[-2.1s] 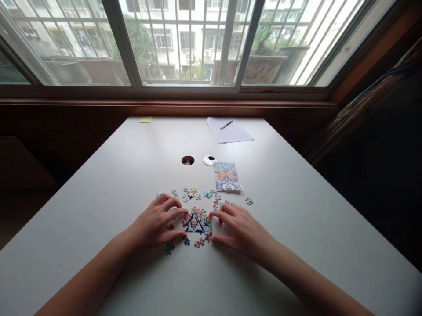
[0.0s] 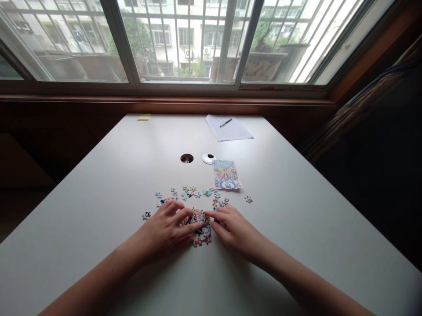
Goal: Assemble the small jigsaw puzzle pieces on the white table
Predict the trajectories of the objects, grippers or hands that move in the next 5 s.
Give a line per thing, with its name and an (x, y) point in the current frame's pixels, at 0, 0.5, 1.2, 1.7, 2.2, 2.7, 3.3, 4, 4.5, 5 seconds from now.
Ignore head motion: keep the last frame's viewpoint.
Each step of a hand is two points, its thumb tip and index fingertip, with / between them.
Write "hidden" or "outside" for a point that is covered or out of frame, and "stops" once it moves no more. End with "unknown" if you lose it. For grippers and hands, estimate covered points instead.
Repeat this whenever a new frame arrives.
small multicolored jigsaw piece: (202, 213) (202, 213) (202, 213) (202, 213) (202, 213) (202, 213) (202, 214) (201, 215) (200, 201) (200, 201)
left hand: (191, 236)/(204, 225) (192, 236)/(205, 225) (192, 236)/(204, 223) (193, 238)/(203, 221) (193, 237)/(202, 222) (193, 238)/(203, 222) (193, 237)/(203, 222) (194, 238)/(202, 222) (193, 238)/(202, 222) (181, 220)/(186, 218)

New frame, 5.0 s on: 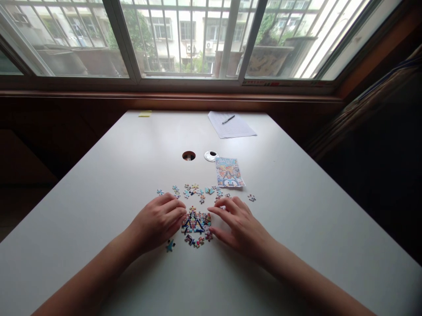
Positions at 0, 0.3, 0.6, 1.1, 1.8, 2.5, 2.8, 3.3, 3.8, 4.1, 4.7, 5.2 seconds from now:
left hand: (184, 218)/(189, 216) (185, 225)/(187, 216) (185, 230)/(188, 214) stops
right hand: (212, 228)/(208, 212) (208, 236)/(205, 215) (210, 239)/(205, 216) stops

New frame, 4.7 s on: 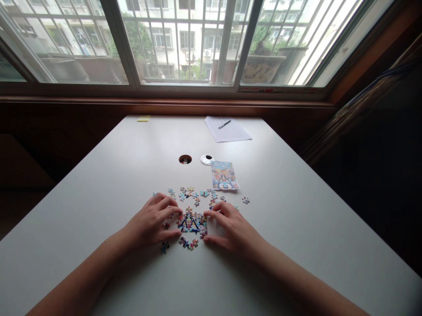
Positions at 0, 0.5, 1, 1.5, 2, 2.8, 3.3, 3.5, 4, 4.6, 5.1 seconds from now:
left hand: (179, 230)/(183, 214) (179, 231)/(183, 215) (184, 235)/(194, 220) (187, 236)/(196, 221) (186, 235)/(197, 225) (187, 237)/(199, 228) (188, 237)/(199, 229) (188, 238)/(198, 229) (189, 239)/(195, 224) stops

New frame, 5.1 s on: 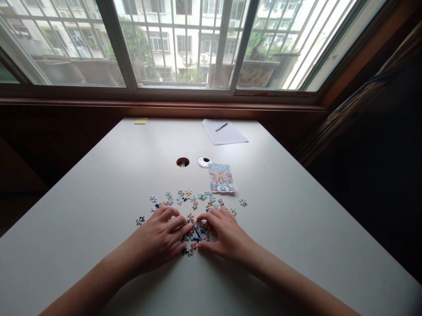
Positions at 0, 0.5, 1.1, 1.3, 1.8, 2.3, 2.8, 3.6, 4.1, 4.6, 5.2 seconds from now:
left hand: (186, 245)/(194, 229) (185, 240)/(196, 228) (183, 237)/(196, 227) (183, 237)/(196, 227) (183, 236)/(194, 228) (181, 234)/(193, 226) stops

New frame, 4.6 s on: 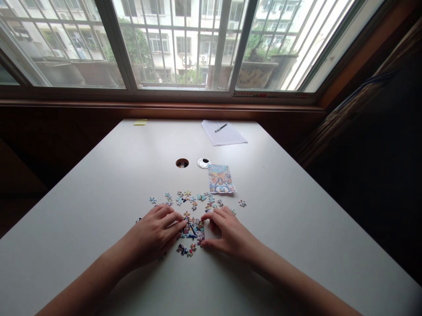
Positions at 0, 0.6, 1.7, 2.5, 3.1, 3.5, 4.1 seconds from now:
left hand: (179, 232)/(190, 225) (178, 232)/(189, 224) (178, 232)/(190, 225) (176, 230)/(189, 223) (143, 203)/(145, 215) (138, 198)/(141, 206) (131, 199)/(132, 199)
right hand: (201, 245)/(201, 222) (202, 245)/(201, 221) (202, 245)/(201, 222) (203, 233)/(205, 221) (235, 198)/(229, 200) (246, 193)/(239, 193) (249, 190)/(241, 192)

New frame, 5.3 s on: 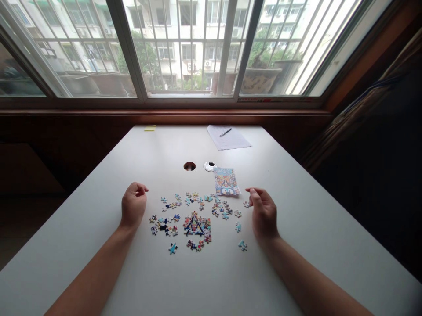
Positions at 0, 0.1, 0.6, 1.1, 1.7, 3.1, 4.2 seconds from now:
left hand: (142, 197)/(143, 196) (142, 197)/(143, 196) (144, 194)/(146, 190) (144, 193)/(146, 191) (151, 195)/(156, 191) (159, 197)/(163, 195) (160, 198)/(164, 194)
right hand: (253, 190)/(247, 191) (252, 190)/(246, 192) (251, 190)/(245, 191) (252, 189)/(245, 191) (249, 188)/(239, 192) (253, 188)/(249, 186) (227, 214)/(219, 208)

